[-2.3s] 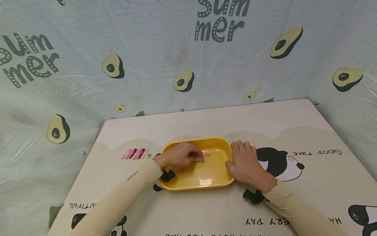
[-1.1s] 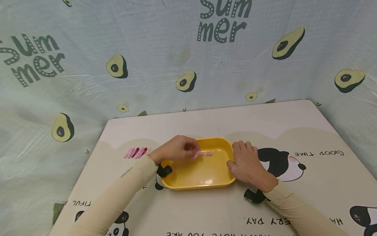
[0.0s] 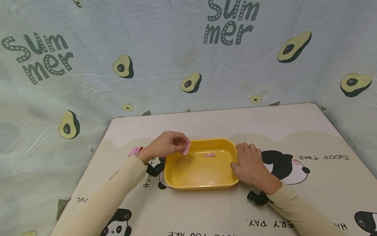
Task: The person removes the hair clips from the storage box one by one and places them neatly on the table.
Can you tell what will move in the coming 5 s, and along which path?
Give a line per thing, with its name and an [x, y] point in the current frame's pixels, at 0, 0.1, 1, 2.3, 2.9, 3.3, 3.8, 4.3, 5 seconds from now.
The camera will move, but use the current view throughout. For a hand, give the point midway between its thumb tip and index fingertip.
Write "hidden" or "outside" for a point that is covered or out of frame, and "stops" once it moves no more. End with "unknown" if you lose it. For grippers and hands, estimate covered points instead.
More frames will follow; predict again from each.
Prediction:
pink hair clip: [186, 149] [184, 148] [164, 145] [132, 150] [128, 148] stops
left hand: [185, 148] [183, 147] [162, 143] [131, 147] [126, 146] [125, 146] stops

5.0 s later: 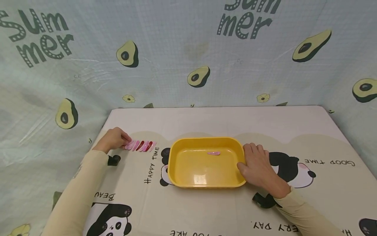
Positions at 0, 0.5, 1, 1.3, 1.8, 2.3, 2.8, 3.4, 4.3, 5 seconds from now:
left hand: [126, 143] [123, 141] [131, 137] [140, 136] [155, 136] [169, 134] [187, 134] [203, 140] [214, 149] [218, 154]

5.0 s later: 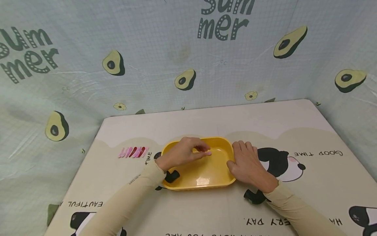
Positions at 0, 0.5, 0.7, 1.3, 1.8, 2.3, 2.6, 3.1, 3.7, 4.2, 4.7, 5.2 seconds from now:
pink hair clip: [207, 153] [207, 153] [208, 153] [208, 155] [208, 157] [208, 160] [208, 161] [208, 160] [207, 159] [205, 157] [200, 154] [191, 150]
left hand: [207, 154] [207, 154] [206, 155] [206, 156] [207, 158] [208, 160] [207, 162] [208, 162] [207, 160] [206, 158] [199, 155] [191, 150]

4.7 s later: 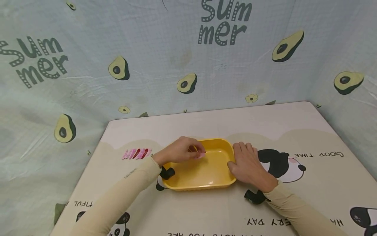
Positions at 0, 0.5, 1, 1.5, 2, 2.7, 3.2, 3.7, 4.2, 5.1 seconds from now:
pink hair clip: [201, 155] [192, 151] [178, 148] [162, 141] [154, 141] [152, 146] [150, 151] stops
left hand: [200, 156] [192, 151] [177, 147] [161, 139] [152, 140] [151, 145] [148, 148] stops

